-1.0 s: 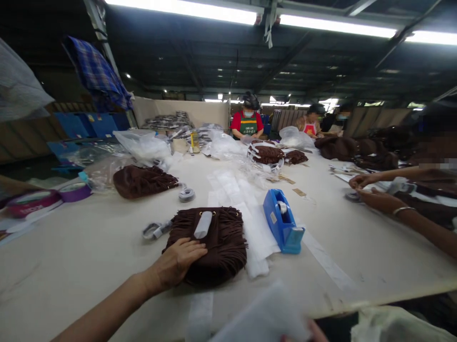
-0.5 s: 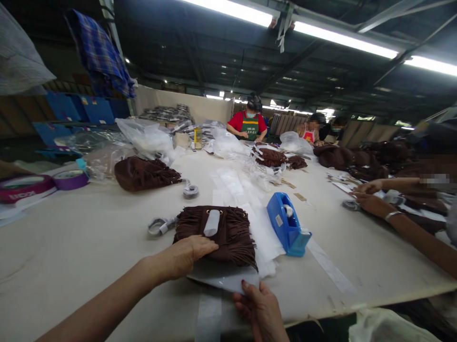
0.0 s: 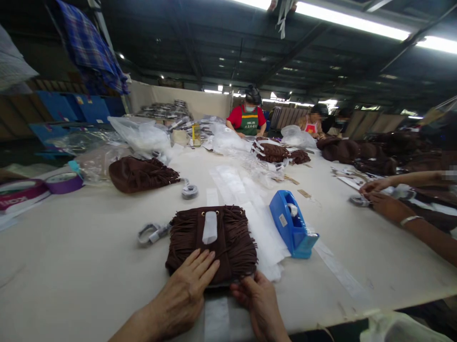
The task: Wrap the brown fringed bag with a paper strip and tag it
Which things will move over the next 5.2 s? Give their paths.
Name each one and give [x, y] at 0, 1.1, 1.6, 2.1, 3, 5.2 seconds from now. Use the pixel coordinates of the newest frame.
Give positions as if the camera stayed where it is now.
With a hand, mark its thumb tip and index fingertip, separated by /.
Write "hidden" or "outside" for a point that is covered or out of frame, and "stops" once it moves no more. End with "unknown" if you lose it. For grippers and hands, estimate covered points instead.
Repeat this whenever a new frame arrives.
long white paper strip: [216, 317] [216, 317] [216, 317] [216, 317] [215, 202] [210, 237]
right hand: [238, 269]/[240, 269] [210, 241]/[204, 237] [207, 253]/[199, 244] [220, 216]/[214, 213] [220, 193]/[218, 195] [213, 252]/[208, 236]

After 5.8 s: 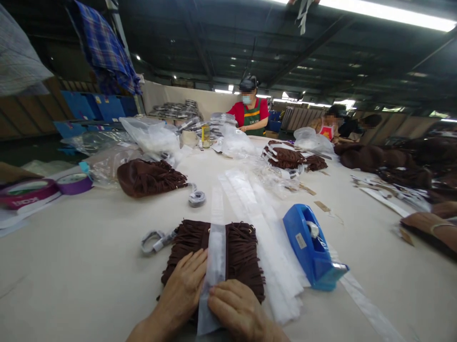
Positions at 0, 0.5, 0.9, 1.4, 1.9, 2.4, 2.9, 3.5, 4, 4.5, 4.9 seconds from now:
long white paper strip: [215, 268] [216, 259] [215, 284] [215, 288] [215, 292] [215, 292] [217, 293] stops
left hand: [199, 274]/[215, 257] [206, 308]/[222, 286] [206, 318]/[224, 301] [209, 320]/[224, 300] [211, 320]/[223, 299] outside/[224, 299] outside/[225, 299] outside/[226, 298] outside/[226, 299] outside/[225, 301] outside/[226, 300]
right hand: [217, 305]/[205, 306] [218, 325]/[207, 320] outside outside outside outside outside outside outside outside outside

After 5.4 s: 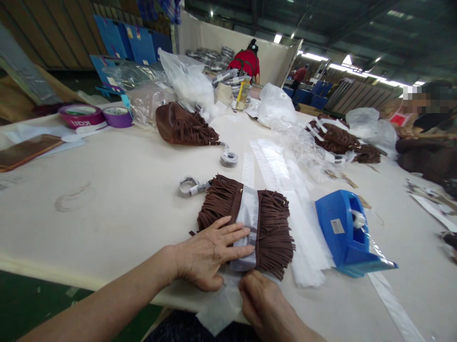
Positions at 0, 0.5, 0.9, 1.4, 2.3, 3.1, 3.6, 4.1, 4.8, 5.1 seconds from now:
long white paper strip: [244, 245] [243, 246] [245, 245] [246, 244] [245, 244] hidden hidden [261, 224] [243, 220] [243, 219]
left hand: [221, 283]/[255, 251] [226, 303]/[254, 250] [239, 282]/[255, 249] [234, 257]/[255, 247] [233, 262]/[256, 247] [222, 266]/[256, 248] [234, 265]/[251, 255] [232, 264]/[251, 258] unknown
right hand: [248, 294]/[242, 301] [247, 295]/[240, 299] [246, 291]/[239, 297] [247, 312]/[241, 291] [248, 313]/[244, 302] unknown

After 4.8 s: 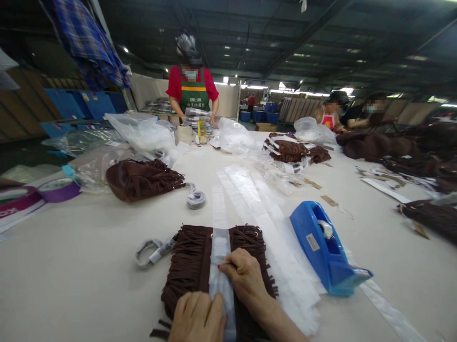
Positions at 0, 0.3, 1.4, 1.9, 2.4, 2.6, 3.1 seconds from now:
long white paper strip: [221, 273] [220, 271] [222, 263] stops
piece of clear tape: hidden hidden [342, 248] [355, 284] [285, 307] [225, 269] [220, 254]
right hand: [223, 265]/[223, 269] [225, 264]/[223, 270] [344, 250]/[343, 262] [363, 298]/[359, 310] [290, 313]/[293, 338] [229, 273]/[233, 280] [226, 255]/[226, 260]

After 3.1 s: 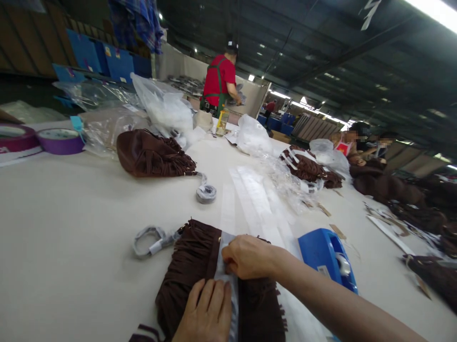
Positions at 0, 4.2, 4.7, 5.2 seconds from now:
brown cardboard tag with string: [338, 232] [416, 209] [309, 268] [267, 282]
right hand: [230, 265]/[230, 271] [410, 214]/[411, 211] [321, 279]/[296, 265] [273, 295]/[255, 277]

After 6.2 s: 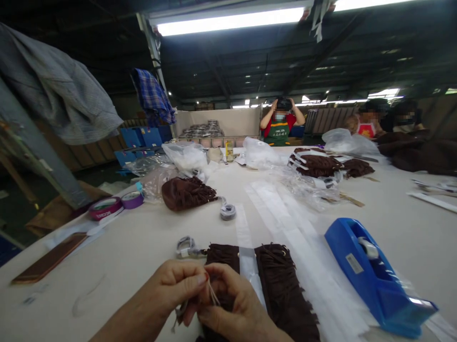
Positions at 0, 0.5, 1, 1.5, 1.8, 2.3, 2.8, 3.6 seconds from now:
brown fringed bag: [256, 294] [256, 294] [256, 294] [256, 294] [256, 294] [256, 294] [256, 294] [238, 262]
brown cardboard tag with string: [214, 298] [232, 299] [207, 296] [201, 300] [198, 294] [199, 286] [218, 253] [214, 243]
left hand: [212, 276]/[204, 308] [196, 279]/[187, 303] [206, 288]/[195, 309] [200, 286]/[195, 315] [197, 274]/[195, 303] [196, 273]/[194, 297] [202, 259]/[211, 244] [210, 256]/[210, 259]
right hand: [200, 317]/[196, 280] [226, 297]/[219, 314] [199, 307]/[191, 291] [199, 301]/[197, 312] [200, 293]/[197, 302] [202, 285]/[201, 296] [218, 250]/[220, 260] [212, 243]/[216, 248]

